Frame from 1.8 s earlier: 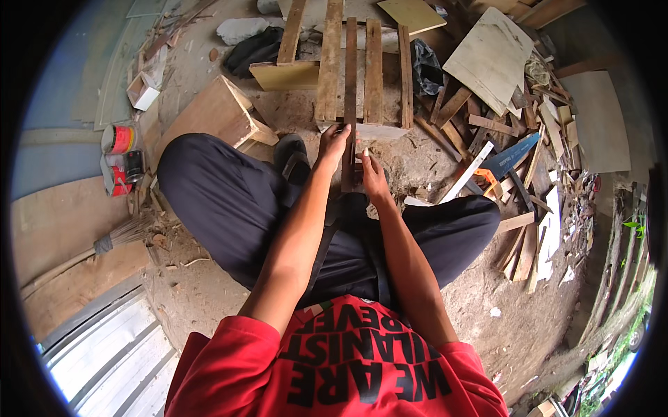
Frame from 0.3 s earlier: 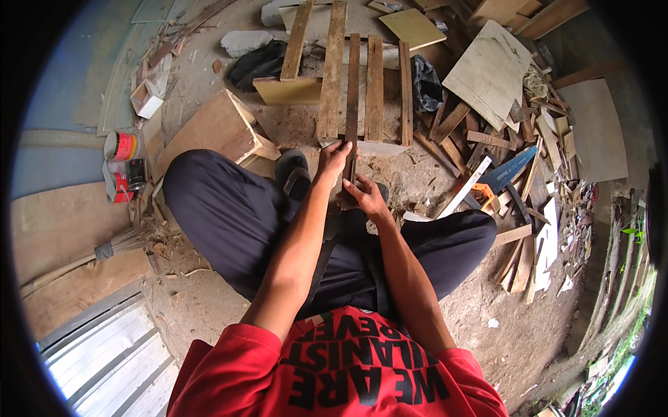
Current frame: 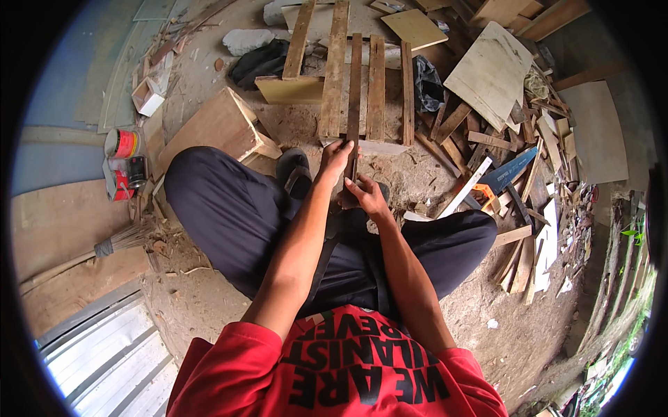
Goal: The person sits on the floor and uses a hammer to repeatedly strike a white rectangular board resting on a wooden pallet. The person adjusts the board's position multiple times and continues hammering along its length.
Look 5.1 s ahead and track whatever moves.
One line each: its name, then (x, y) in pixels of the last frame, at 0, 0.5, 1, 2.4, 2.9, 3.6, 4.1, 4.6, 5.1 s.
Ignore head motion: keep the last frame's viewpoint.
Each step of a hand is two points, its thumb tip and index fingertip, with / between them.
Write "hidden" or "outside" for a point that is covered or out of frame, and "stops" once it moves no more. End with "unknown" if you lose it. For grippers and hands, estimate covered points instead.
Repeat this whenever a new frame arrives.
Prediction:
dark brown wooden strip: (353, 120) (352, 119) (353, 120) (356, 119) (351, 119) (347, 114) (368, 100) (373, 115) (373, 115)
left hand: (352, 141)/(356, 143) (351, 139)/(355, 143) (352, 140)/(356, 143) (351, 140)/(355, 144) (348, 141)/(339, 141) (353, 118)/(347, 113) (406, 125)/(401, 133) (485, 136)/(484, 130) (500, 172)/(501, 166)
right hand: (349, 180)/(347, 180) (349, 180)/(347, 181) (349, 180)/(347, 181) (347, 179)/(344, 178) (466, 170)/(465, 174) (463, 189)/(454, 195) (460, 179)/(456, 180) (555, 213)/(547, 206) (529, 242)/(525, 240)

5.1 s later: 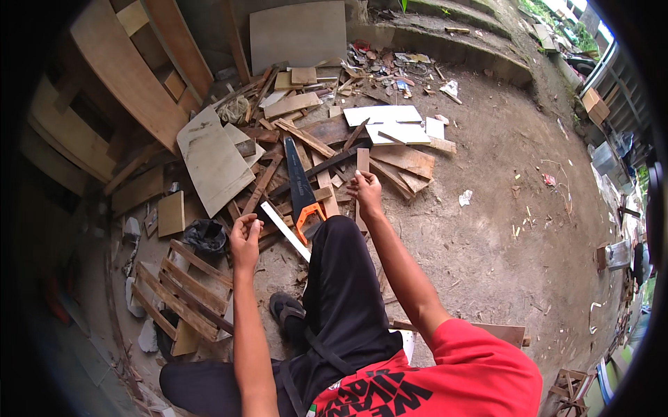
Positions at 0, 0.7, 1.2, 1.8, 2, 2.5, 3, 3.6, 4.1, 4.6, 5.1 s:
white rectangular board with nails: (382, 115) (382, 115) (382, 115) (384, 113) (382, 115) (380, 107) (302, 148) (191, 278) (187, 305) (201, 333) (197, 345)
claw hammer with wooden handle: (265, 245) (265, 245) (265, 245) (265, 245) (265, 245) (265, 245) (265, 245) (265, 245) (265, 245) (265, 245) (267, 268)
left hand: (256, 221)/(255, 215) (245, 242)/(246, 241) (252, 226)/(253, 226) (350, 125)/(342, 129) (346, 122)/(340, 131) (349, 108)/(349, 112) (233, 216)/(231, 210) (161, 361)/(157, 353) (202, 389)/(198, 380) (222, 393)/(221, 386) (205, 384)/(207, 376)
right hand: (357, 171)/(357, 172) (394, 183)/(414, 171) (396, 170)/(407, 158) (397, 169)/(407, 157) (397, 170)/(407, 158) (398, 170)/(408, 157) (399, 167)/(409, 153) (350, 180)/(354, 177) (290, 264)/(296, 261) (286, 253)/(281, 243) (282, 275)/(295, 270)

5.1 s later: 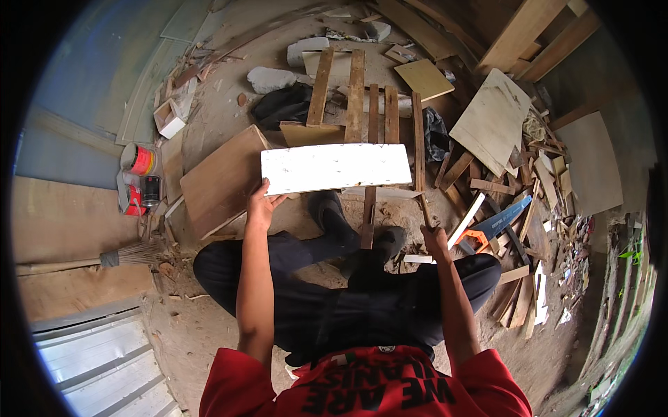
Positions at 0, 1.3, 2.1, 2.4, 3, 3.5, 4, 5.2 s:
white rectangular board with nails: (335, 167) (314, 163) (314, 166) (311, 166) (312, 166) (311, 166) (312, 166) (322, 166)
claw hammer with wooden handle: (426, 212) (429, 203) (393, 206) (387, 201) (380, 203) (393, 198) (399, 200) (383, 213)
left hand: (266, 178)/(272, 174) (310, 147)/(307, 138) (300, 145)/(298, 143) (298, 144)/(294, 145) (300, 143)/(295, 145) (300, 143)/(295, 146) (300, 143)/(295, 145) (311, 137)/(307, 145)
right hand: (419, 226)/(426, 237) (419, 224)/(417, 233) (379, 228)/(382, 234) (379, 227)/(382, 233) (377, 229)/(383, 234) (381, 226)/(386, 232) (382, 228)/(385, 233) (386, 236)/(379, 247)

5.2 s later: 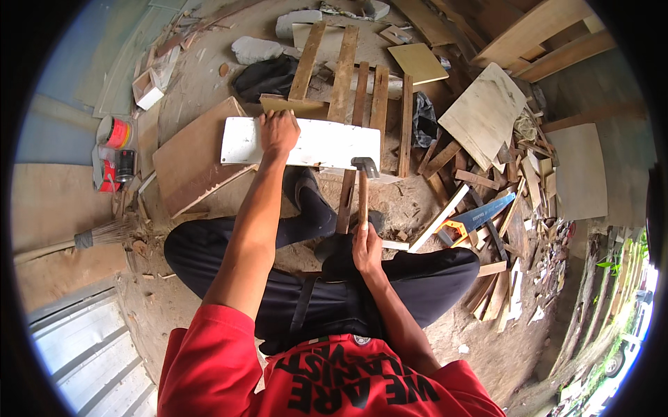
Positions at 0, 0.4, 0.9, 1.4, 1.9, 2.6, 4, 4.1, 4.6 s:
dark brown wooden strip: (350, 175) (350, 175) (350, 175) (350, 175) (350, 175) hidden (362, 231) (363, 237) (414, 268)
claw hammer with wooden handle: (363, 198) (384, 198) (386, 194) (378, 192) (373, 191) (402, 202) (393, 190) stops
left hand: (292, 112)/(288, 120) (291, 112)/(286, 120) (291, 112)/(285, 119) (292, 113)/(287, 119) (292, 113)/(287, 119) (287, 122)/(288, 120) (359, 270)/(348, 271) (336, 220)/(325, 215) (295, 168)/(286, 119)
right hand: (364, 222)/(356, 233) (381, 222)/(367, 232) (380, 221)/(367, 230) (374, 220)/(362, 230) (368, 220)/(357, 230) (376, 215)/(376, 225) (366, 217)/(355, 225) (370, 225)/(358, 233) (436, 287)/(423, 289)

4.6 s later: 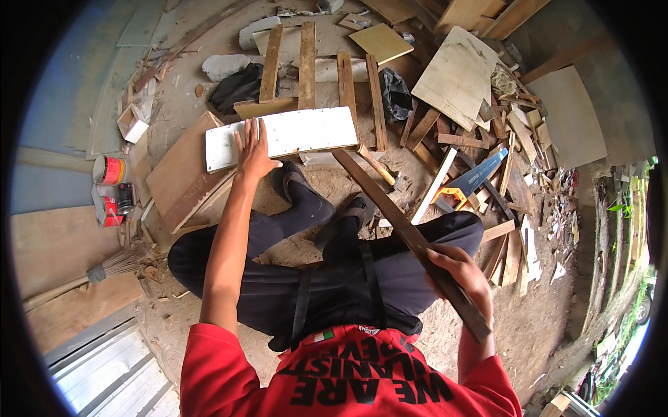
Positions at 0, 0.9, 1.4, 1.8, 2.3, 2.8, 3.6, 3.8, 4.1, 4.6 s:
dark brown wooden strip: (409, 236) (407, 129) stops
white rectangular board with nails: (281, 136) (285, 134) (282, 137) (282, 139) (281, 140) (282, 138) (282, 130) (284, 126) (291, 133) (294, 143)
claw hammer with wooden handle: (380, 168) (380, 168) (380, 168) (376, 164) (389, 181) (372, 173) (358, 194) (347, 200) (351, 194) (368, 193)
left hand: (280, 164)/(262, 119) (279, 158)/(265, 117) (270, 114)/(265, 116) (271, 111)/(266, 120) (271, 110)/(267, 120) (268, 108)/(266, 113) (263, 145)/(266, 123) (261, 138)/(265, 124) (266, 147)/(266, 132) (268, 158)/(269, 143)
right hand: (433, 250)/(422, 256) (378, 173)/(373, 179) (377, 184)/(369, 193) (387, 167)/(373, 173) (392, 183)/(388, 187) (372, 208)/(373, 203) (358, 227)/(356, 226) (357, 231)/(355, 236) (368, 228)/(364, 233) (385, 227)/(384, 233)

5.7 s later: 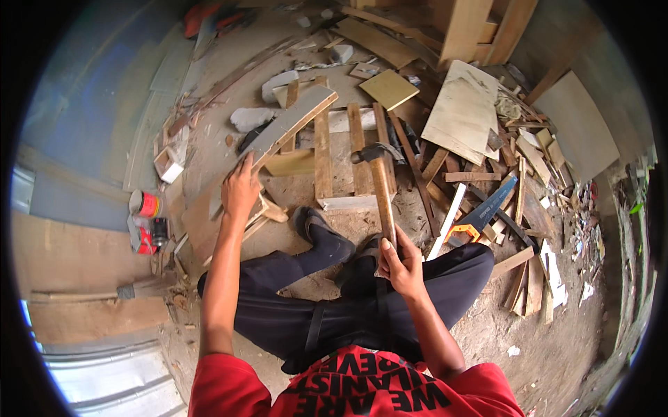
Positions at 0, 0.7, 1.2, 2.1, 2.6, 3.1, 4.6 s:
white rectangular board with nails: (269, 143) (248, 198) (248, 197) (248, 197) (248, 197) (248, 197) (267, 202)
claw hammer with wooden handle: (383, 198) (353, 229) (367, 232) (409, 234) (402, 233) (408, 228) (412, 219)
left hand: (255, 174)/(251, 157) (242, 226)/(239, 209) (350, 199)/(350, 195) (395, 142)/(387, 142) (326, 202)/(327, 200) (364, 213)/(365, 211) (251, 190)/(247, 187)
right hand: (383, 244)/(383, 222) (360, 266)/(360, 252) (376, 269)/(381, 252) (404, 258)/(408, 254) (399, 258)/(403, 253) (405, 251)/(410, 247) (404, 244)/(404, 246)

